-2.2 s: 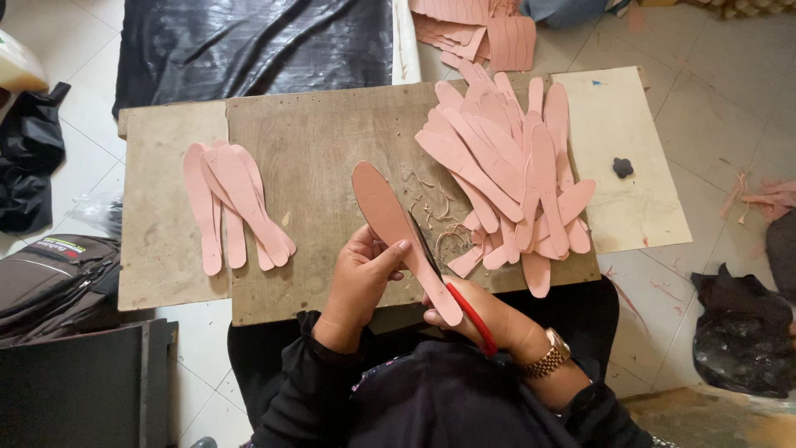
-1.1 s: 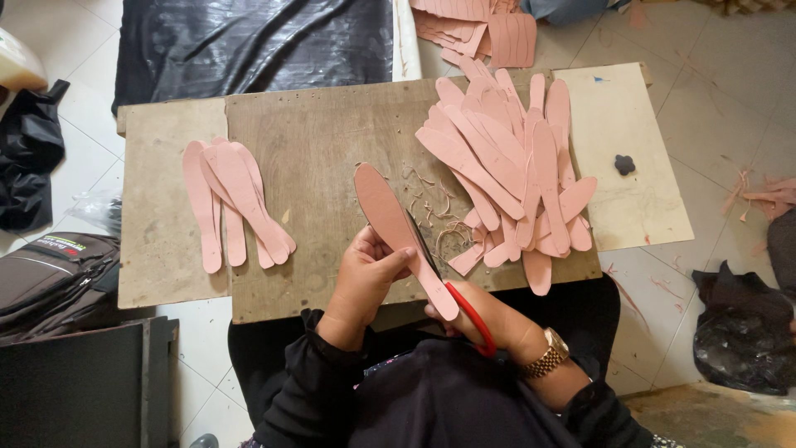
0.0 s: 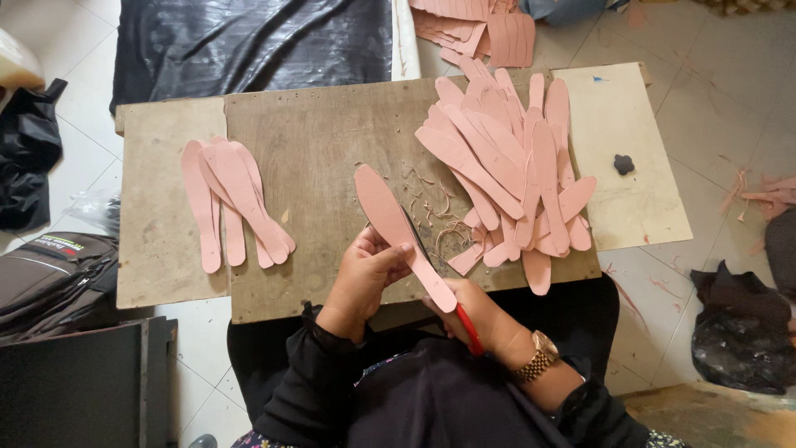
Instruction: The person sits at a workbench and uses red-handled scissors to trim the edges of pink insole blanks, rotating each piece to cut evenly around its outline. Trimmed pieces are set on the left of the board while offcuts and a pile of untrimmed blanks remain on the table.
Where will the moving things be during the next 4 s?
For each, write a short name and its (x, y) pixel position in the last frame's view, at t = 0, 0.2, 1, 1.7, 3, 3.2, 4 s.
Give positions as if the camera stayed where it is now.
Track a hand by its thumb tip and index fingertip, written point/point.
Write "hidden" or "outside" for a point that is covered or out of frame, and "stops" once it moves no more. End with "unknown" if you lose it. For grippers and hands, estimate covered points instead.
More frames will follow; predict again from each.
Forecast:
red-handled scissors: (456, 307) (456, 306) (447, 283) (445, 279) (440, 269) stops
pink insole blank: (402, 236) (402, 237) (407, 245) (405, 243) (413, 257) (414, 257) (425, 271)

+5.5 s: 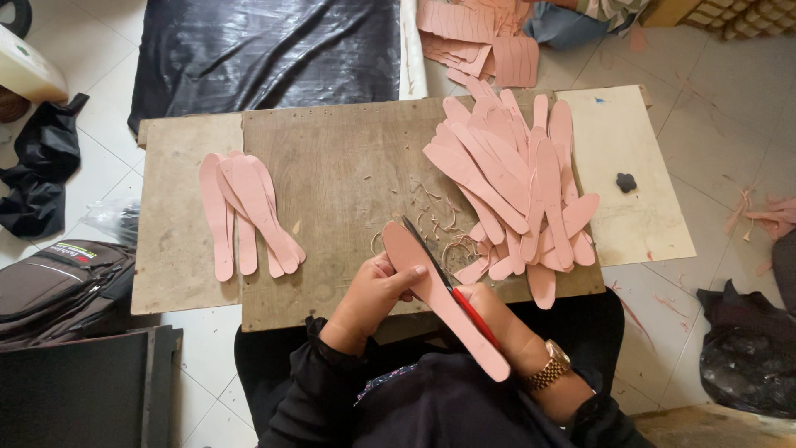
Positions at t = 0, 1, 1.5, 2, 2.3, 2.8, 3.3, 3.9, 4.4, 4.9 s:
red-handled scissors: (451, 289) (450, 271) (435, 279) (438, 281) (437, 281) (440, 281) (441, 280) (441, 278) (464, 255) (485, 251)
pink insole blank: (437, 295) (399, 295) (411, 311) (425, 316) (427, 317) (430, 317) (430, 317) (427, 318) (432, 293) (436, 262)
left hand: (419, 268)/(424, 263) (388, 229)/(400, 226) (400, 234)/(406, 231) (404, 241)/(409, 238) (403, 242)/(408, 236) (401, 244)/(407, 235) (401, 244)/(408, 239) (401, 244)/(408, 240) (418, 247)/(419, 238) (430, 259)/(427, 257)
right hand: (444, 306)/(445, 315) (431, 298)/(433, 293) (424, 308)/(410, 296) (423, 303)/(417, 296) (420, 300)/(416, 291) (428, 297)/(422, 301) (430, 295)/(432, 310) (427, 291)/(431, 304) (446, 272)/(440, 279) (451, 261)/(443, 259)

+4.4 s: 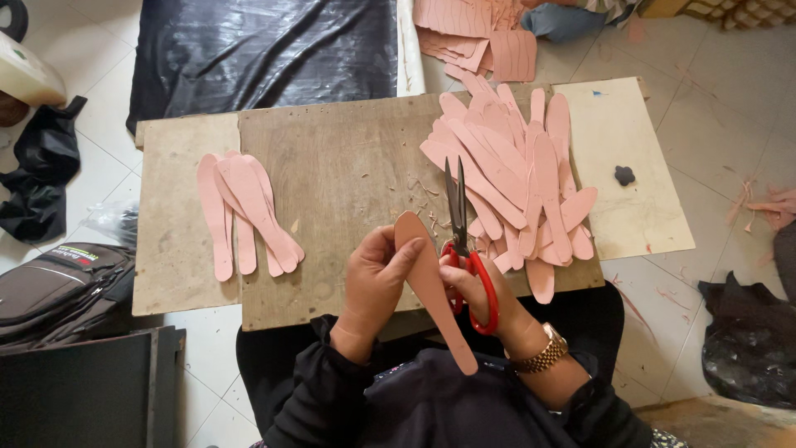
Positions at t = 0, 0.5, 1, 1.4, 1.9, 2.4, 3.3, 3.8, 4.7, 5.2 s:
red-handled scissors: (463, 251) (483, 246) (530, 210) (491, 238) (479, 253) (484, 244) (491, 247) (481, 251) (437, 277) (436, 275)
pink insole blank: (432, 290) (435, 258) (449, 239) (406, 237) (399, 226) (428, 218) (403, 202) (340, 252) (351, 285) (358, 299)
left hand: (417, 243)/(417, 235) (428, 256)/(425, 253) (409, 263)/(423, 254) (415, 249)/(426, 236) (375, 249)/(388, 248) (419, 263)/(421, 259) (421, 264)/(426, 257) (405, 253)/(413, 250) (409, 250)/(420, 249) (411, 254)/(425, 264)
right hand: (445, 268)/(439, 276) (450, 258)/(442, 256) (493, 218)/(482, 223) (456, 247)/(450, 250) (433, 284)/(445, 273) (443, 263)/(447, 265) (447, 263)/(454, 256) (449, 267)/(439, 271) (415, 294)/(419, 291) (420, 284)/(419, 286)

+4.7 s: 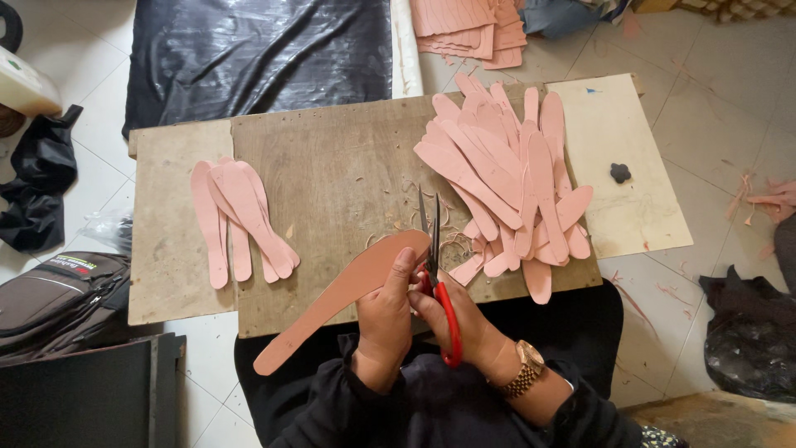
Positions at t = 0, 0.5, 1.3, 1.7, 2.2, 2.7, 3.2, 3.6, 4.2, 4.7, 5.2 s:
red-handled scissors: (434, 279) (432, 277) (434, 280) (433, 278) (434, 278) (433, 277) (439, 272) (427, 286) (431, 283) (441, 277) (457, 266)
pink insole blank: (347, 290) (354, 303) (327, 264) (326, 270) (327, 272) (327, 272) (354, 196) (344, 200) (386, 205) (280, 205) (340, 285)
left hand: (405, 253)/(416, 251) (406, 257)/(421, 266) (392, 250)/(401, 245) (396, 252)/(404, 246) (398, 252)/(404, 246) (398, 252)/(407, 247) (388, 261)/(393, 252) (388, 255)/(394, 250) (398, 267)/(408, 253) (305, 249)/(303, 232) (400, 288)/(410, 281)
right hand: (412, 297)/(416, 294) (417, 286)/(416, 289) (415, 298)/(417, 302) (421, 288)/(417, 296) (423, 292)/(420, 299) (422, 289)/(424, 303) (429, 288)/(426, 297) (417, 307)/(414, 305) (424, 300)/(415, 302) (434, 293)/(425, 298) (416, 287)/(425, 275)

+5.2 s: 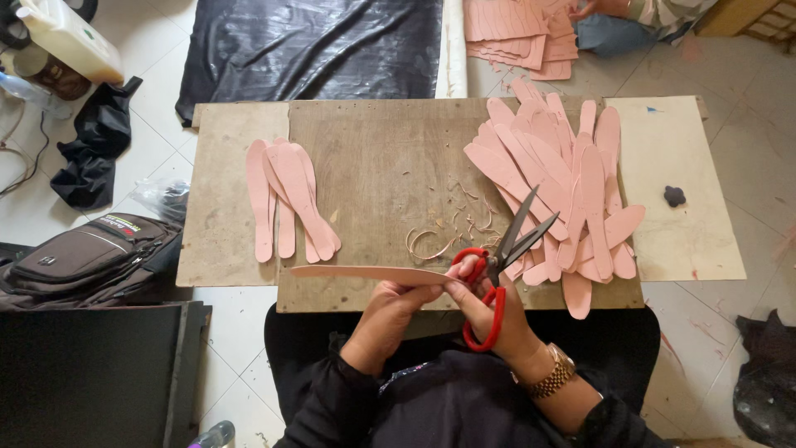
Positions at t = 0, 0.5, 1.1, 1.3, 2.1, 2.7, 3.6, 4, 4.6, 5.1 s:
red-handled scissors: (494, 270) (523, 266) (539, 275) (550, 278) (555, 283) (551, 258) (481, 284) (476, 285) (478, 285) (484, 287)
pink insole blank: (377, 274) (443, 287) (303, 201) stops
pink insole blank: (515, 189) (515, 189) (515, 189) (515, 189) (509, 188) (494, 180) (397, 160) (380, 205) (377, 262) (380, 272)
left hand: (434, 284)/(443, 279) (422, 303)/(442, 260) (366, 210)/(325, 177) (465, 293)/(429, 208) (532, 196)/(480, 194) (472, 199)/(496, 201) (442, 234)/(431, 191) (456, 243)/(450, 233) (448, 245)/(436, 240) (452, 252)/(439, 245)
right hand: (449, 286)/(460, 275) (484, 281)/(495, 270) (504, 284)/(508, 287) (514, 285)/(518, 287) (521, 290)/(526, 290) (511, 261)/(516, 263) (448, 312)/(457, 294) (443, 309)/(447, 292) (452, 301)/(445, 280) (461, 301)/(456, 295)

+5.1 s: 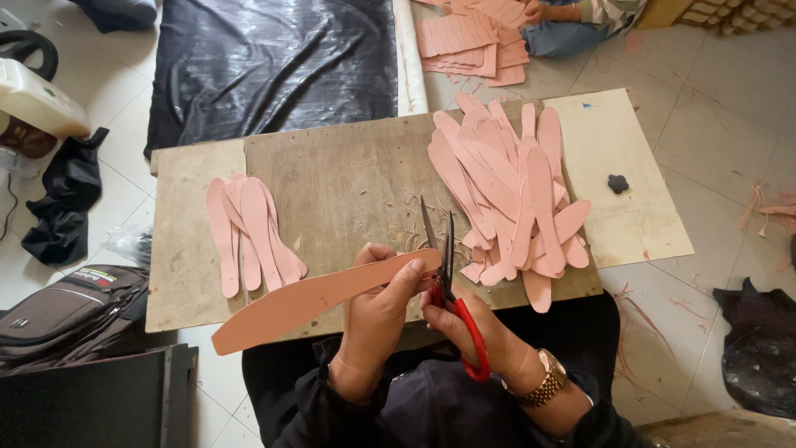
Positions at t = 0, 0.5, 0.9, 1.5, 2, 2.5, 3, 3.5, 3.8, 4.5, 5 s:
pink insole blank: (326, 295) (324, 298) (324, 298) (317, 284) (321, 238) (355, 191) (353, 190) (356, 194) stops
left hand: (412, 264)/(399, 259) (412, 266)/(398, 261) (410, 269)/(397, 262) (405, 266)/(390, 262) (397, 261)/(398, 256) (405, 263)/(393, 235) stops
right hand: (426, 310)/(423, 305) (430, 302)/(424, 308) (432, 305)/(426, 309) (434, 312)/(439, 322) (431, 311)/(445, 328) (429, 327)/(424, 309) (428, 332)/(427, 323) (429, 329)/(428, 322) (430, 320)/(432, 326) stops

